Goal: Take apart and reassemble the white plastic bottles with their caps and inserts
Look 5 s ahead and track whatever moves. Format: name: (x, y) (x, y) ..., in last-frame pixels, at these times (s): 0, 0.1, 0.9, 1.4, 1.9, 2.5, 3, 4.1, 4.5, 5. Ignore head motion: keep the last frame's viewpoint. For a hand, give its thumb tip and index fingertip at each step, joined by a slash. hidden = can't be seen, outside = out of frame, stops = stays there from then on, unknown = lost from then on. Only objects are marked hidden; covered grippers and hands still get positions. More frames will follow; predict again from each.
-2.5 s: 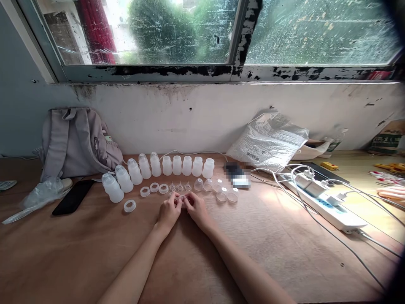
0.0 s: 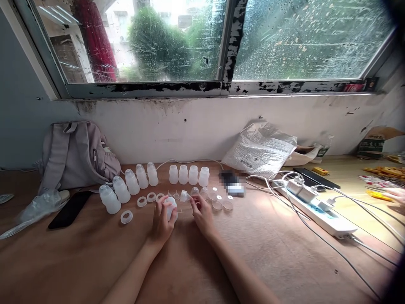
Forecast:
white plastic bottle: (170, 208) (171, 207) (173, 208) (172, 208) (173, 208) (180, 223) (184, 225) (175, 211) (176, 211) (181, 219)
white screw ring with clear nipple: (184, 196) (184, 196) (183, 203) (182, 206) (182, 200) (187, 206) (190, 208) (184, 203) (185, 205) (192, 215)
clear dome cap: (218, 203) (218, 203) (218, 203) (218, 203) (218, 203) (218, 203) (218, 203) (200, 195) (191, 202) (199, 213)
left hand: (174, 209)/(173, 204) (178, 211)/(170, 199) (171, 215)/(174, 200) (170, 216)/(175, 201) (176, 216)/(176, 202) (182, 213)/(188, 217) (190, 223)/(192, 218) (179, 216)/(175, 202) (180, 218)/(177, 204) (185, 227)/(184, 210)
right hand: (192, 199)/(190, 200) (192, 199)/(189, 200) (192, 201)/(189, 200) (190, 200)/(194, 210) (191, 199)/(188, 196) (190, 200)/(183, 197) (188, 203)/(185, 203) (205, 191)/(204, 190) (194, 195)/(193, 198) (200, 192)/(193, 205)

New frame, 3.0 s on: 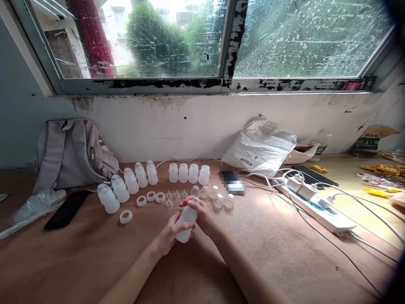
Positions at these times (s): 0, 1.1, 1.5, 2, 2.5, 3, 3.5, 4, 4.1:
white plastic bottle: (186, 225) (176, 209) (177, 210) (182, 218) (181, 222) (182, 222) (183, 209) stops
white screw ring with clear nipple: (191, 207) (184, 202) (186, 203) (193, 214) (192, 220) (193, 218) (188, 199) (179, 203) (180, 200)
clear dome cap: (218, 202) (201, 194) (191, 201) (200, 212) (197, 219) (198, 217) (191, 195) (179, 198) (180, 196)
left hand: (191, 222)/(193, 217) (180, 215)/(176, 201) (181, 217)/(178, 202) (186, 226)/(185, 209) (185, 232)/(185, 213) (186, 231)/(186, 211) (184, 218)/(182, 199) (185, 219)/(177, 199) (184, 216)/(174, 196)
right hand: (189, 201)/(186, 202) (206, 189)/(205, 188) (195, 194)/(194, 197) (201, 190)/(194, 203) (191, 199)/(189, 211) (193, 196)/(190, 210) (201, 189)/(192, 194) (201, 192)/(193, 191) (202, 192)/(194, 190)

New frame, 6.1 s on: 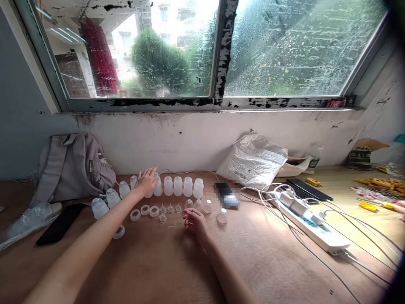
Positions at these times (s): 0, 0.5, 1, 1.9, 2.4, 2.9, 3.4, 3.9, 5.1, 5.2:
white screw ring: (120, 232) (121, 231) (168, 212) (175, 220) (176, 222) (174, 220) stops
clear silicone nipple: (163, 218) (162, 218) (173, 221) (177, 218) (177, 221) (175, 218) stops
left hand: (158, 179)/(158, 171) (125, 236)/(125, 224) (164, 207)/(172, 208) (177, 219)/(179, 214) (174, 219)/(177, 218) (174, 220)/(177, 213) (175, 223)/(176, 213) (174, 222)/(177, 214) (172, 216)/(175, 216) (171, 215)/(175, 215)
right hand: (188, 211)/(185, 212) (158, 238)/(157, 223) (175, 225)/(173, 222) (177, 218)/(181, 222) (177, 218)/(178, 221) (177, 221)/(178, 219) (179, 224)/(177, 220) (179, 223)/(178, 219) (179, 215)/(177, 214) (178, 216)/(176, 216)

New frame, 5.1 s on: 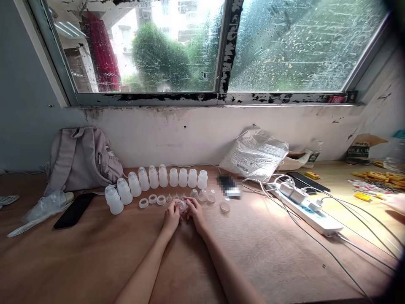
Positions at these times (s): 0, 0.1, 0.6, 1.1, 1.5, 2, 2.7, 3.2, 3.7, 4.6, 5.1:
white plastic bottle: (173, 177) (173, 177) (173, 177) (173, 177) (173, 177) (175, 176) (169, 204) (176, 207) (178, 208) (179, 212) (178, 212)
white screw ring: (182, 205) (181, 205) (177, 207) (180, 208) (182, 206) (184, 198) (183, 202) (188, 197) (191, 199) (190, 207) (188, 207)
clear silicone nipple: (182, 205) (181, 205) hidden hidden hidden (187, 201) (186, 203) (191, 198) (195, 199) (194, 205) (192, 204)
left hand: (179, 203)/(182, 203) (178, 202)/(182, 202) (176, 202)/(179, 207) (180, 204)/(182, 211) (183, 203)/(183, 206) (176, 181)/(175, 175) (169, 200)/(169, 198) (182, 214)/(176, 200) (179, 213)/(178, 204) (181, 217)/(182, 206) (180, 216)/(181, 206)
right hand: (187, 201)/(184, 201) (185, 202)/(183, 202) (180, 207)/(182, 212) (184, 203)/(188, 213) (187, 201)/(190, 210) (191, 198)/(189, 206) (189, 202)/(189, 201) (195, 197)/(194, 197) (199, 197)/(198, 197) (196, 198)/(201, 207) (194, 199)/(197, 204)

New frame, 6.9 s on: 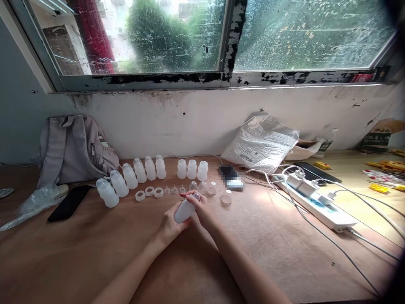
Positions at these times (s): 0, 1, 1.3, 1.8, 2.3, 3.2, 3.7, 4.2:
white plastic bottle: (184, 211) (181, 207) (181, 208) (180, 210) (181, 217) (182, 221) (179, 214) (170, 197)
clear dome cap: (226, 198) (202, 191) (196, 196) (193, 201) (198, 211) (196, 212) (195, 210) (184, 190)
white screw ring: (191, 200) (189, 200) (190, 200) (190, 204) (193, 212) (193, 215) (191, 212) (179, 192)
clear silicone nipple: hidden (194, 197) (194, 197) (194, 201) (197, 211) hidden hidden (184, 190)
left hand: (190, 219)/(187, 202) (182, 214)/(181, 198) (182, 215)/(181, 198) (182, 219)/(183, 201) (181, 225)/(185, 206) (178, 227)/(185, 207) (177, 219)/(182, 202) (170, 204)/(166, 188)
right hand: (187, 195)/(187, 196) (207, 187)/(208, 182) (198, 192)/(198, 188) (196, 193)/(194, 194) (194, 196)/(188, 201) (188, 197)/(183, 204) (193, 192)/(187, 195) (181, 189)/(183, 181)

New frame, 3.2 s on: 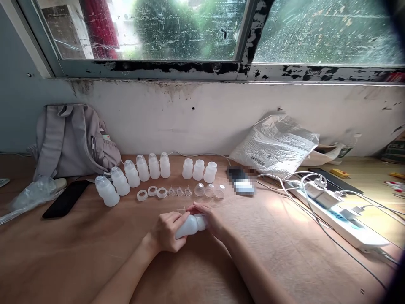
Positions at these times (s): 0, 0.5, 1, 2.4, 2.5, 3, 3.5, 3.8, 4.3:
white plastic bottle: (187, 227) (184, 220) (174, 200) (175, 169) stops
clear dome cap: (205, 220) (203, 218) (192, 194) (175, 156) stops
white screw ring: (200, 222) (197, 218) (185, 196) (175, 159) stops
clear silicone nipple: hidden hidden (191, 193) (175, 156) stops
white screw ring: (162, 193) (162, 193) (162, 193) (168, 198) (171, 198) (172, 200) (172, 201) stops
clear silicone nipple: (188, 192) (188, 192) hidden (187, 195) (186, 194) (176, 199) (174, 203) stops
left hand: (183, 235)/(191, 213) (182, 226)/(189, 207) (175, 208)/(171, 190) (169, 205)/(170, 204) (171, 206)/(173, 203) (173, 205)/(173, 192) (175, 208)/(172, 196) (174, 209)/(174, 197) (172, 202)/(174, 200)
right hand: (196, 202)/(190, 210) (201, 197)/(194, 199) (189, 194)/(191, 184) (188, 195)/(188, 187) (187, 195)/(187, 189) (180, 203)/(178, 195) (182, 201)/(181, 196) (179, 198)/(176, 197) (176, 201)/(176, 201)

